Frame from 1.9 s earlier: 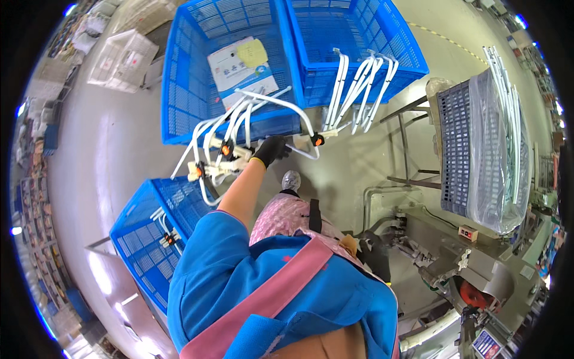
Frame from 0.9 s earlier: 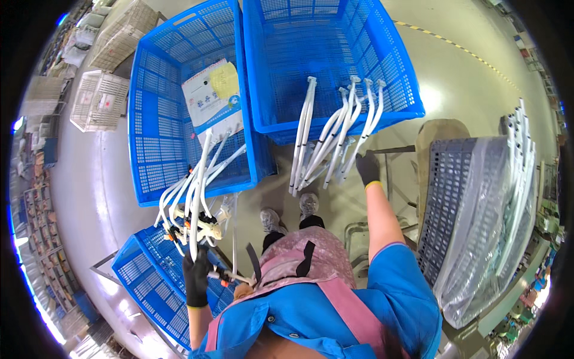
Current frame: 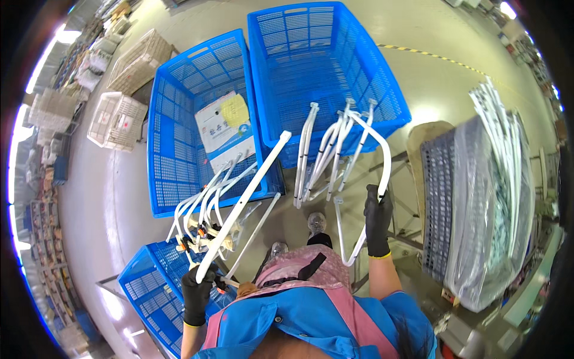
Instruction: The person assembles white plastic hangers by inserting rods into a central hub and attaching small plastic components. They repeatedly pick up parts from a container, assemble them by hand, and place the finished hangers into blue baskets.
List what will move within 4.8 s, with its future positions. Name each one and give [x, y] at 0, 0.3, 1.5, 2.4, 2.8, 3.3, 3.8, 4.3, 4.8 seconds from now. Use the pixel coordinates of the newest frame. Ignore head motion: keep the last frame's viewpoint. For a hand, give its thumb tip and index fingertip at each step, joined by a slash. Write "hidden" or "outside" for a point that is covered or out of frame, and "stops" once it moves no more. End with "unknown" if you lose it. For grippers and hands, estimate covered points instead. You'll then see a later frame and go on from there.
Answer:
white bent tube frame with orange and black fitting: [226, 229] [229, 245] [381, 346] [398, 325] [399, 324] [389, 338] [367, 356] [379, 350] [411, 340]
white U-shaped tube with plastic end brackets: [383, 187] [413, 306] [353, 331] [375, 325] [378, 321] [365, 330] [345, 345] [355, 337] [383, 325]
round pale plastic hub half: hidden hidden hidden [496, 232] [494, 240] [472, 340] outside stops
round pale plastic hub half: hidden hidden hidden hidden hidden [465, 326] [409, 352] [420, 339] hidden
left hand: [213, 274]/[214, 270] [202, 278]/[206, 272] [386, 340]/[396, 337] [486, 232]/[487, 224] [499, 237]/[489, 233] [460, 332]/[471, 325] [403, 358]/[417, 352] [417, 344]/[424, 340] [413, 321]/[418, 314]
right hand: [371, 189]/[368, 193] [390, 321]/[396, 319] outside outside outside outside outside outside outside

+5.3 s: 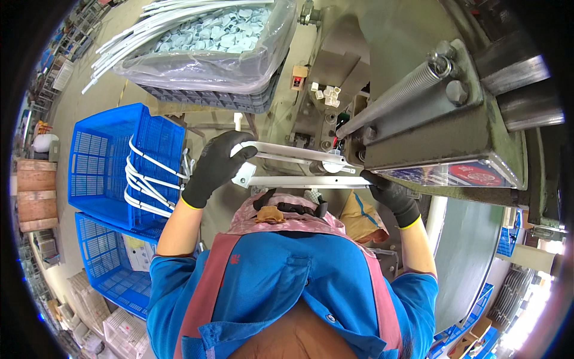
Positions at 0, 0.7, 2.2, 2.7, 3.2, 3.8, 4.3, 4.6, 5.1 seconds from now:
white bent tube frame with orange and black fitting: [291, 152] [290, 148] [295, 150] [304, 132] [289, 138] [272, 134] [276, 133] [311, 148] [312, 146]
white U-shaped tube with plastic end brackets: [305, 181] [306, 188] [342, 159] [338, 166] [339, 173] [342, 174] [347, 178] [349, 180] [352, 177]
round pale plastic hub half: hidden hidden hidden [288, 158] [339, 161] [333, 157] [341, 159] stops
left hand: [253, 151]/[251, 140] [253, 145]/[257, 138] [250, 148]/[254, 136] [279, 144]/[299, 145] [344, 178]/[348, 147] [327, 174]/[340, 144] [333, 170]/[347, 148] [314, 157]/[326, 120] [312, 156]/[322, 120]
right hand: [372, 180]/[363, 173] [360, 197]/[361, 187] [355, 206]/[356, 185] [344, 202]/[351, 178] [343, 197]/[348, 174] [348, 199]/[352, 177] [347, 199]/[355, 182] [355, 207]/[362, 206] [357, 203]/[365, 207]

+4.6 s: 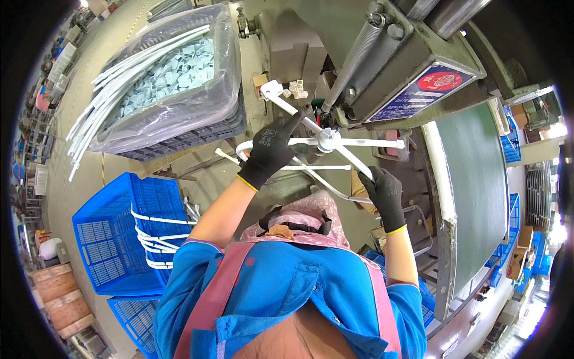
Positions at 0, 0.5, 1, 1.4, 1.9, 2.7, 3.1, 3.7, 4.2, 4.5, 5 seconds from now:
white bent tube frame with orange and black fitting: [300, 142] [300, 140] [296, 158] [286, 181] [282, 186] [247, 210] [259, 209] [249, 209] [229, 210] [276, 179] [302, 157]
white U-shaped tube with plastic end brackets: [346, 154] [347, 151] [347, 160] [307, 186] [300, 193] [300, 188] [305, 196] [302, 190] [225, 197] [287, 189] [310, 185]
round pale plastic hub half: [328, 144] [326, 146] [318, 155] [272, 197] [264, 212] [271, 196] [279, 201] [275, 196] hidden hidden hidden
round pale plastic hub half: [329, 138] [327, 141] [318, 151] [271, 194] [263, 210] [268, 194] [277, 198] [273, 193] hidden hidden hidden
long white rod: hidden hidden hidden hidden hidden hidden [97, 137] [108, 142] [238, 69] [223, 116] [244, 179]
left hand: [307, 148]/[302, 112] [304, 149]/[299, 113] [295, 165]/[284, 136] [257, 213]/[240, 196] [254, 227]/[236, 217] [222, 199]/[217, 181] [96, 143]/[87, 144] [95, 204]/[96, 206] [276, 178]/[252, 159] [256, 171]/[240, 148] [286, 178]/[287, 158]
right hand: [362, 176]/[368, 173] [362, 171]/[370, 172] [394, 146]/[392, 136] [351, 130]/[346, 133] [329, 134]/[324, 132] [340, 139]/[333, 137] [346, 140]/[338, 143] [346, 140]/[344, 146] [253, 188]/[243, 170] [316, 182]/[301, 168] [338, 168]/[335, 151]

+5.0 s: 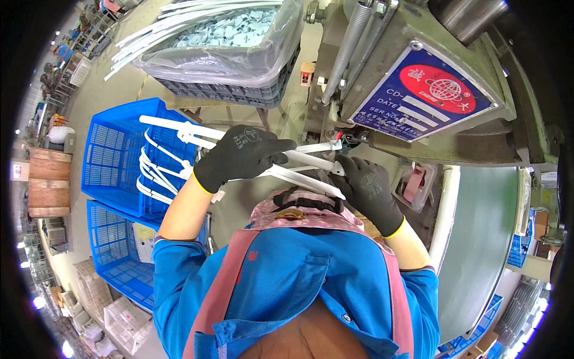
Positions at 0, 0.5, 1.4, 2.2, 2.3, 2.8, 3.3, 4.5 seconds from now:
white bent tube frame with orange and black fitting: [305, 149] [231, 164] [234, 167] [273, 171] [274, 174] [277, 173] [278, 161] [276, 159]
white U-shaped tube with plastic end brackets: [300, 179] [288, 171] [287, 174] [285, 198] [285, 201] [284, 201] [295, 172] [290, 160]
round pale plastic hub half: hidden [254, 161] [257, 164] [249, 183] [250, 185] [251, 184] [248, 168] [239, 156]
round pale plastic hub half: hidden [253, 159] [256, 161] [249, 181] [250, 183] [252, 182] [249, 165] [240, 153]
long white rod: [242, 143] [277, 147] [271, 152] [258, 144] [260, 146] [262, 142] [263, 147] [265, 151]
left hand: [279, 160]/[289, 142] [182, 126]/[191, 124] [183, 126]/[193, 125] [267, 149]/[266, 137] [268, 149]/[267, 137] [272, 144]/[269, 135] [231, 162]/[228, 136] [223, 161]/[236, 132]
right hand: [335, 176]/[339, 159] [365, 202]/[370, 194] [361, 194]/[364, 192] [360, 156]/[347, 144] [376, 153]/[361, 143] [381, 156]/[370, 143] [346, 179]/[347, 171] [345, 171]/[342, 164]

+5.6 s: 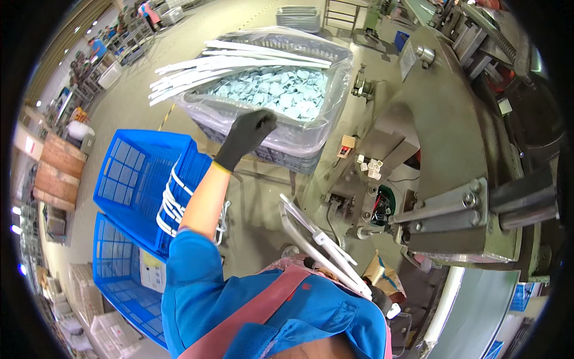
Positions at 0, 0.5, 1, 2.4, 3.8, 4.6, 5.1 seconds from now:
white bent tube frame with orange and black fitting: [314, 229] [330, 267] [316, 256] [329, 233] [298, 215] [316, 203] [319, 201]
white U-shaped tube with plastic end brackets: [330, 253] [330, 280] [313, 268] [337, 238] [350, 223] [329, 199] [336, 200]
long white rod: [318, 233] [343, 271] [332, 261] hidden hidden hidden hidden
round pale plastic hub half: hidden hidden [341, 159] [374, 234] [374, 234] hidden hidden
round pale plastic hub half: hidden hidden [337, 154] [275, 221] [331, 222] [370, 233] [373, 234]
left hand: [273, 127]/[271, 124] [278, 110]/[288, 101] [337, 168]/[350, 147] [288, 221]/[287, 215] [332, 219]/[338, 205] [370, 241]/[380, 215] [370, 244]/[379, 221]
right hand: [361, 294]/[366, 289] [358, 318]/[364, 309] [350, 303]/[358, 297] [397, 234]/[388, 225] [380, 244]/[385, 225] [371, 248]/[384, 229] [375, 245]/[390, 227]

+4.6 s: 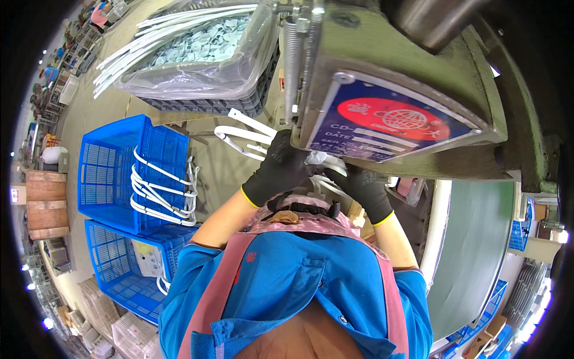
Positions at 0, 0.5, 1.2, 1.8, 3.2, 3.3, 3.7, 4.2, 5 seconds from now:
white bent tube frame with orange and black fitting: [251, 136] [254, 134] [270, 133] [274, 135] [337, 198] [334, 192] [334, 192] [336, 188] [324, 186]
white U-shaped tube with plastic end brackets: [267, 131] [273, 130] [293, 136] [296, 136] [347, 193] [345, 187] [346, 189] [354, 195] [346, 188]
round pale plastic hub half: hidden hidden [289, 167] [289, 167] [320, 215] hidden hidden hidden [323, 208]
round pale plastic hub half: hidden hidden [288, 168] [288, 167] [320, 216] hidden hidden hidden [323, 209]
long white rod: hidden hidden [276, 158] [274, 155] [312, 196] [309, 199] [297, 199] [301, 189] [310, 192]
round pale plastic hub half: hidden hidden [318, 158] [326, 165] [366, 242] [365, 241] [355, 246] [356, 249] [369, 227]
round pale plastic hub half: [316, 158] [320, 160] [324, 154] [335, 161] [370, 237] [371, 237] [361, 243] [360, 247] [372, 224]
long white rod: hidden hidden hidden hidden hidden hidden hidden [134, 65] [136, 83]
left hand: [319, 168]/[322, 136] [320, 172]/[324, 144] [246, 102]/[250, 107] [240, 101]/[246, 101] [325, 146]/[321, 148] [329, 146]/[324, 147] [332, 150]/[331, 152] [125, 77]/[124, 71] [123, 177]/[122, 177]
right hand: [326, 177]/[338, 154] [328, 172]/[342, 151] [335, 172]/[349, 159] [344, 183]/[359, 171] [364, 247]/[371, 236] [365, 247]/[371, 238] [354, 255]/[363, 247] [349, 254]/[358, 248] [364, 233]/[374, 227]

